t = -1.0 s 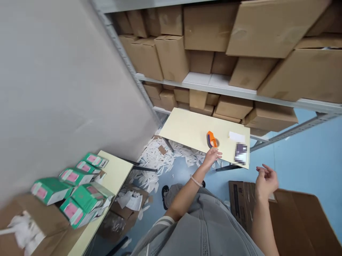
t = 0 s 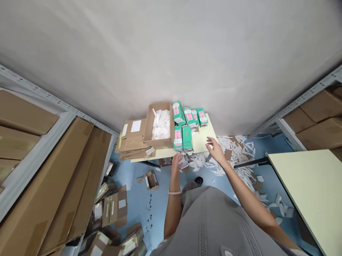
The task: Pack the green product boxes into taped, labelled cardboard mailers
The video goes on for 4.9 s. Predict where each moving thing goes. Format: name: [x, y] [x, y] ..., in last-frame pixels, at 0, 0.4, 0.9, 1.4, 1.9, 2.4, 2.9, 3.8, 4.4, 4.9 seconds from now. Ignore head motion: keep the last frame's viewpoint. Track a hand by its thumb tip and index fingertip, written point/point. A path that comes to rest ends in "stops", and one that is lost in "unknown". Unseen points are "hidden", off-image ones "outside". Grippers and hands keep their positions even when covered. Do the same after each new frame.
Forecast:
green product box: [187, 137] [187, 137] [188, 138] [220, 137] outside outside outside outside outside outside
left hand: [180, 153]/[181, 153] [181, 144]/[184, 147] [187, 145]/[186, 147] [221, 153]/[215, 148] outside/[325, 195] unknown
right hand: [207, 145]/[206, 138] [185, 143]/[189, 143] [189, 142]/[191, 144] [222, 148]/[224, 144] [340, 221]/outside outside outside outside outside outside

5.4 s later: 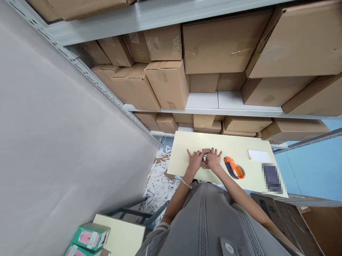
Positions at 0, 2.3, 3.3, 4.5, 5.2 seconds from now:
green product box: [205, 159] [209, 164] stops
white bottle with silver lid: [205, 157] [212, 144] [208, 135] [215, 145] [211, 140]
left hand: [206, 164]/[207, 151] [207, 142]/[213, 136] [202, 135]/[211, 133] [207, 138]/[220, 142] [218, 145]/[210, 137]
right hand: [205, 161]/[206, 154] [226, 150]/[209, 150] [234, 146]/[213, 144] [216, 155]/[225, 140] [219, 155]/[225, 141]

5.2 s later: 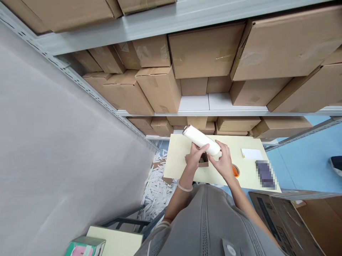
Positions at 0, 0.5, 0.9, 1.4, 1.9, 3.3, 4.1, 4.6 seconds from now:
green product box: [202, 161] [193, 158] [204, 161] [200, 161] stops
white bottle with silver lid: [202, 141] [220, 155] [212, 154] [206, 152] [205, 152] [203, 155] [198, 157] [199, 157]
left hand: [209, 145]/[202, 138] [215, 157]/[217, 146] [208, 160]/[207, 148] [205, 162]/[201, 151] [204, 164]/[199, 154] [201, 161]/[198, 150] [199, 162]/[197, 151] [199, 163]/[200, 152]
right hand: [211, 154]/[216, 141] [213, 158]/[217, 143] [208, 160]/[210, 147] [202, 155]/[205, 146] [203, 156]/[206, 146] [201, 159]/[204, 149] [203, 158]/[200, 154] [202, 154]/[201, 150]

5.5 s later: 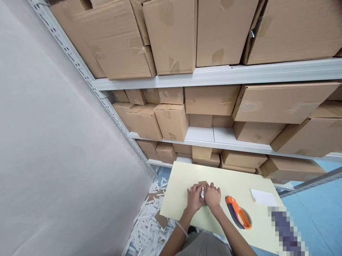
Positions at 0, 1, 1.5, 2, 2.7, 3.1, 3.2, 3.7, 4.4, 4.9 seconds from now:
green product box: [203, 193] [204, 195] [204, 196] [211, 195] [212, 198] [209, 196] [208, 196] [203, 195] stops
left hand: [202, 200]/[204, 186] [194, 190]/[194, 182] [198, 185]/[195, 177] [212, 197]/[206, 183] [215, 195]/[210, 183] unknown
right hand: [206, 186]/[206, 189] [210, 203]/[203, 191] [207, 194]/[203, 190] [211, 202]/[208, 187] [209, 204]/[208, 189] unknown

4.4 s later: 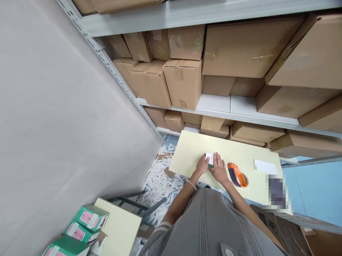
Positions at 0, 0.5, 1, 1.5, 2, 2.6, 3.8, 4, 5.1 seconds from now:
green product box: [209, 161] [208, 161] [210, 154] [205, 156] [207, 158] [196, 142] [186, 135] stops
left hand: [209, 158]/[206, 154] [201, 157]/[204, 158] [187, 154]/[198, 154] [195, 153]/[206, 153] [202, 155]/[209, 157] [183, 158]/[185, 158] [160, 157]/[159, 150] [160, 166]/[156, 158] unknown
right hand: [209, 166]/[213, 154] [207, 163]/[212, 155] [223, 156]/[215, 155] [217, 158]/[210, 162] [217, 160]/[211, 163] [200, 139]/[206, 133] [195, 156]/[199, 142] [206, 163]/[210, 148] outside

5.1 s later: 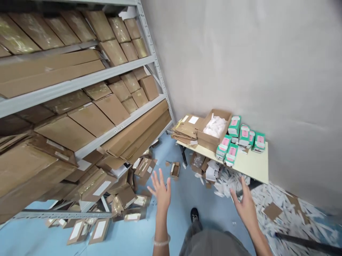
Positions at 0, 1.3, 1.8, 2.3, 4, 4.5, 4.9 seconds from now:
brown cardboard mailer with white label: [190, 125] [190, 125] [189, 124] [208, 114] hidden outside outside
right hand: [233, 190]/[243, 176] [186, 135]/[188, 129] [189, 132]/[187, 125] [203, 115]/[206, 116] unknown

